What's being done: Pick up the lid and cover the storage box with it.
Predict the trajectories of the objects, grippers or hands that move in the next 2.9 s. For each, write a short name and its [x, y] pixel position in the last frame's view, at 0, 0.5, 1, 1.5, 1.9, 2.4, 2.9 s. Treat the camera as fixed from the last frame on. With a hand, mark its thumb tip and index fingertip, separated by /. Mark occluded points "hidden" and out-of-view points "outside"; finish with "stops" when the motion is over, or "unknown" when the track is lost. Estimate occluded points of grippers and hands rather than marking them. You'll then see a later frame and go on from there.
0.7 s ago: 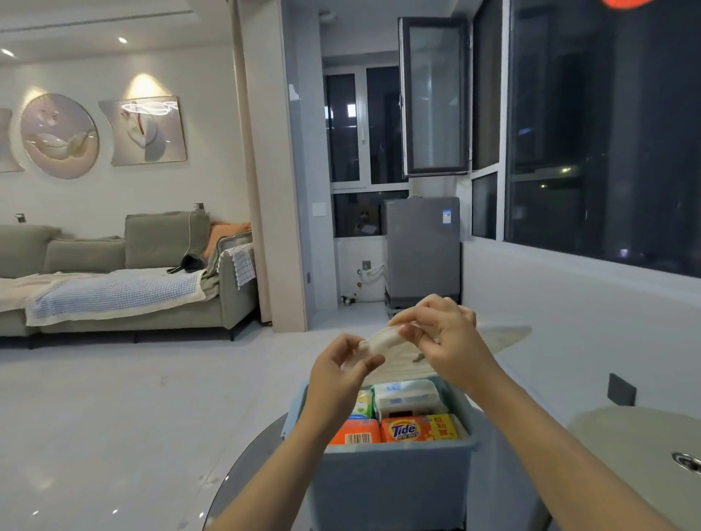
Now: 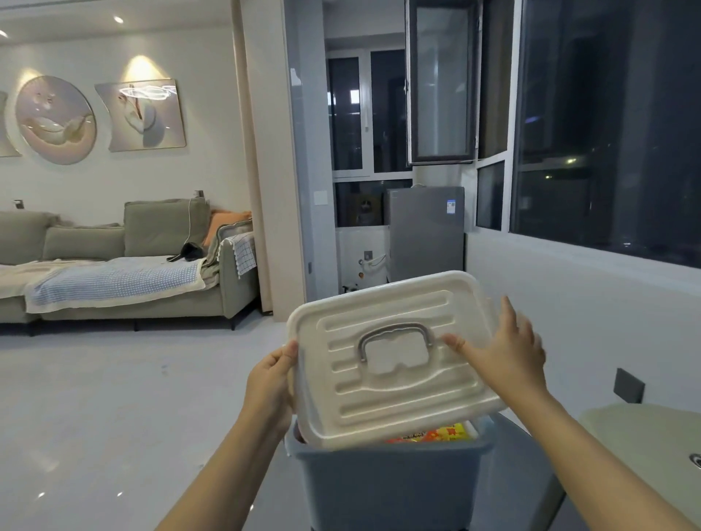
white plastic lid with gray handle: [394, 357] [391, 394] [386, 410] stops
left hand: [295, 342]/[309, 351] [311, 368]/[311, 382] [308, 382]/[310, 395] [311, 384]/[301, 410] [308, 384]/[294, 411] [302, 382]/[298, 407] [302, 382]/[294, 404]
right hand: [444, 335]/[498, 299] [461, 372]/[470, 375] [464, 391]/[471, 414] [454, 393]/[460, 411] [457, 390]/[476, 407] [464, 390]/[482, 408] [465, 387]/[480, 407]

